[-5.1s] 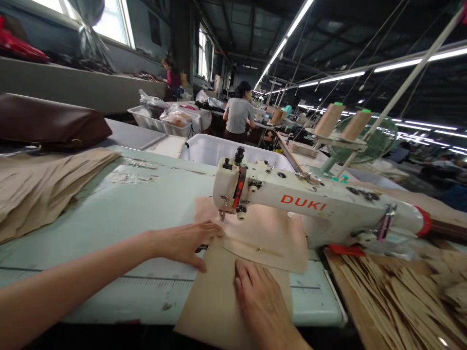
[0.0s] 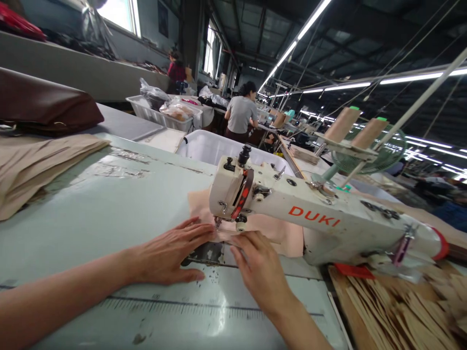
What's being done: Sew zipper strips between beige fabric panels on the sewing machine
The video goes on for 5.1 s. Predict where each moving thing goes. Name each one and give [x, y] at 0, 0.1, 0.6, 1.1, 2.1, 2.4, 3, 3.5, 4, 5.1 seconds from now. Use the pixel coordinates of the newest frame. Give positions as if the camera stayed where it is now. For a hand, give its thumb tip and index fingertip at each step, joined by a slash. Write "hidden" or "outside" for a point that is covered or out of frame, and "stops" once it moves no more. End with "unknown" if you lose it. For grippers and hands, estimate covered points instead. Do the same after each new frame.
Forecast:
beige fabric panels with sewn-in zipper: [252, 231] [256, 229] [256, 228] [257, 228] [252, 228] [253, 228] [244, 313] [254, 323] [256, 312] [269, 307]
left hand: [201, 276]/[220, 235] [202, 276]/[221, 236] [204, 275]/[223, 235] [204, 273]/[223, 232] [205, 274]/[225, 235] [205, 275]/[224, 235] outside outside outside [178, 346]/outside
right hand: [231, 247]/[231, 235] [226, 242]/[222, 232] [227, 238]/[217, 230] [227, 237]/[218, 230] [226, 239]/[219, 232] [226, 239]/[219, 232] [240, 345]/[230, 336] [225, 300]/[216, 289] outside/[220, 340] outside

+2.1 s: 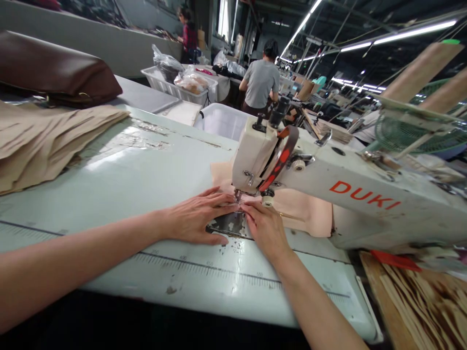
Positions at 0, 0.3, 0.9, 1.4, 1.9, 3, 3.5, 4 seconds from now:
beige fabric panels with sewn-in zipper: [276, 204] [277, 205] [268, 284] [279, 295] [283, 287] [299, 285] [287, 275] [281, 281]
left hand: [228, 244]/[247, 209] [227, 244]/[246, 209] [202, 334]/[189, 339] [216, 348]/outside [207, 313]/[215, 347] [207, 305]/[227, 318] [222, 256]/[243, 252] [228, 258]/[238, 233]
right hand: [247, 213]/[240, 206] [246, 213]/[239, 206] [266, 313]/[254, 302] [248, 269]/[238, 259] [266, 332]/[245, 304] [266, 340]/[250, 335] [253, 340]/[234, 336] [241, 331]/[221, 331]

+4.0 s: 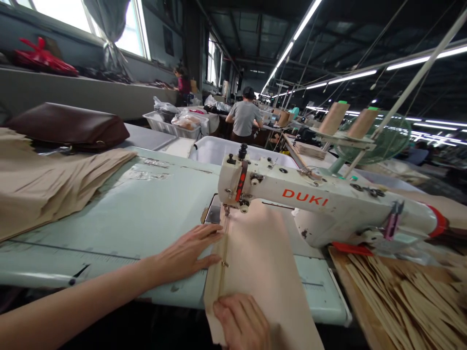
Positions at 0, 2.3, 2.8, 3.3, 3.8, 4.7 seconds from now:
beige fabric panels with sewn-in zipper: [259, 270] [248, 247] [248, 246] [250, 241] [249, 241] [255, 237]
left hand: [218, 258]/[226, 239] [219, 261]/[228, 226] [221, 247]/[230, 223] [222, 236]/[228, 225] [210, 265]/[226, 250] [211, 254]/[229, 243]

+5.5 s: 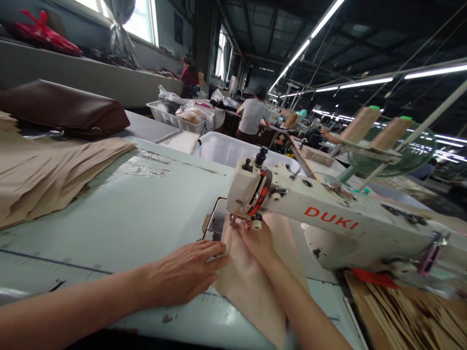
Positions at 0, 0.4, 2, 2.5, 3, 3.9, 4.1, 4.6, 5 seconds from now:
beige fabric panels with sewn-in zipper: [259, 267] [265, 254] [264, 237] [257, 262] [272, 276] [271, 274] [270, 281] [249, 280] [186, 296]
left hand: [215, 277]/[231, 267] [219, 270]/[237, 256] [224, 255]/[238, 234] [223, 247]/[236, 236] [213, 250]/[235, 235] [215, 249]/[235, 232] [214, 247]/[236, 230] [212, 270]/[227, 235] unknown
right hand: [241, 225]/[241, 222] [239, 245]/[230, 234] [244, 239]/[234, 229] unknown

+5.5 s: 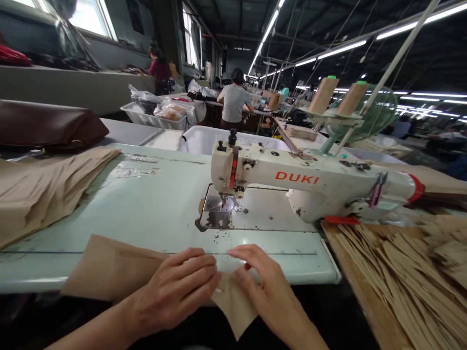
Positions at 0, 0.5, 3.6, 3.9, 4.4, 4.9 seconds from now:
beige fabric panels with sewn-in zipper: [168, 277] [163, 303] hidden hidden hidden hidden
beige zipper strip: hidden hidden hidden hidden [381, 285] [369, 285]
left hand: [208, 286]/[222, 283] [205, 305]/[218, 305] unknown
right hand: [239, 266]/[228, 264] [242, 278]/[237, 292] [270, 231]/[267, 219] [373, 267]/[369, 270] [376, 257]/[384, 268] [359, 242]/[359, 247]

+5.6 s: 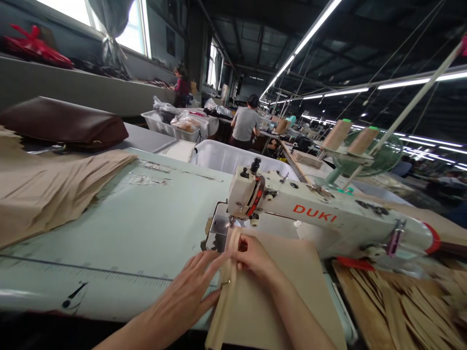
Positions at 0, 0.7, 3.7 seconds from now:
left hand: [213, 284]/[230, 259] [195, 311]/[234, 300] [162, 212]/[165, 219]
right hand: [225, 250]/[234, 251] [233, 258]/[226, 251] [230, 268]/[225, 248]

